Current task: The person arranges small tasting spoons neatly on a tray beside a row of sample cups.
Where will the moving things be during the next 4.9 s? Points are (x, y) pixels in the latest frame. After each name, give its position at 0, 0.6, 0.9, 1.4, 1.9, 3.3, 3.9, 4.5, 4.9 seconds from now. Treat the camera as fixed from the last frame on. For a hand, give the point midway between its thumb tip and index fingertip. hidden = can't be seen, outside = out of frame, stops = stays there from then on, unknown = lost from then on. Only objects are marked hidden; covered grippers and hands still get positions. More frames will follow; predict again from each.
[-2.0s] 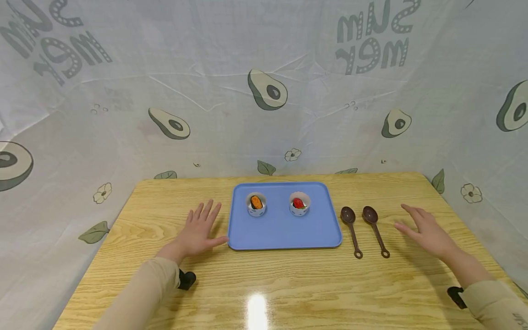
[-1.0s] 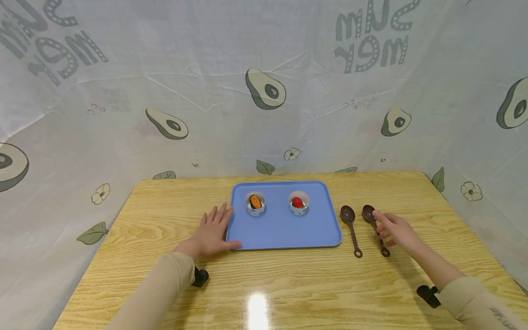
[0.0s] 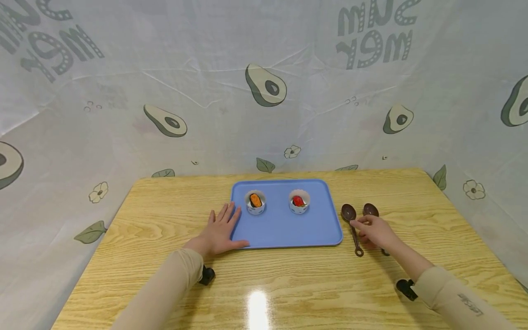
brown plastic spoon: (353, 229) (352, 230) (351, 229) (352, 229) (351, 227) (324, 211) (311, 210) (298, 207) (288, 207)
right hand: (347, 223) (345, 227) (343, 226) (346, 225) (345, 223) (316, 208) (304, 205) (290, 203) (282, 204)

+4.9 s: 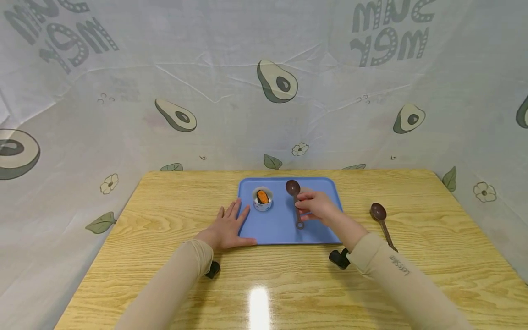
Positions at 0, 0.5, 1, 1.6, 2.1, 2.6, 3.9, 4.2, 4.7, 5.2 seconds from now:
brown plastic spoon: (296, 204) (288, 208) (283, 214) stops
right hand: (289, 201) (282, 204) (277, 209) (276, 212) (276, 214) (275, 216) (281, 204) (289, 199) (314, 194) (346, 196)

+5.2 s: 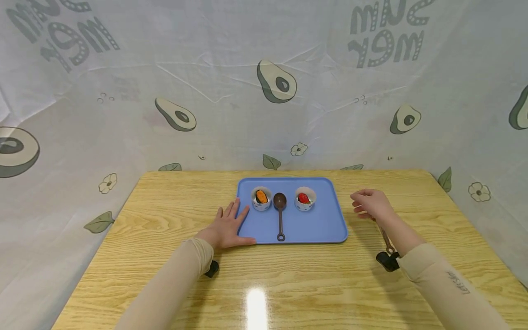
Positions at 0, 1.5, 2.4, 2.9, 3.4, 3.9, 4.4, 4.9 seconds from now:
brown plastic spoon: (382, 228) (382, 228) (379, 227) (377, 226) (376, 224) (372, 220) (364, 216) (356, 213)
right hand: (344, 195) (377, 219) unknown

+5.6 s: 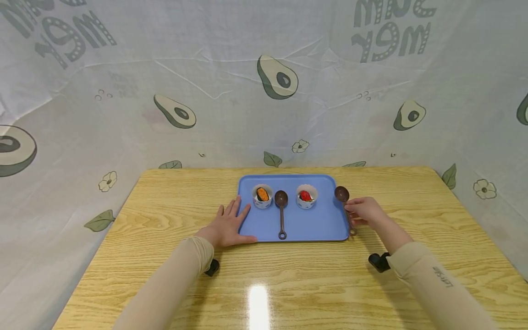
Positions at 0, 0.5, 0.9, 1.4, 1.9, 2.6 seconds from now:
brown plastic spoon: (346, 210) (338, 210) (332, 210) (328, 212) (327, 213) hidden
right hand: (338, 207) (331, 206) (326, 206) (322, 208) (320, 210) unknown

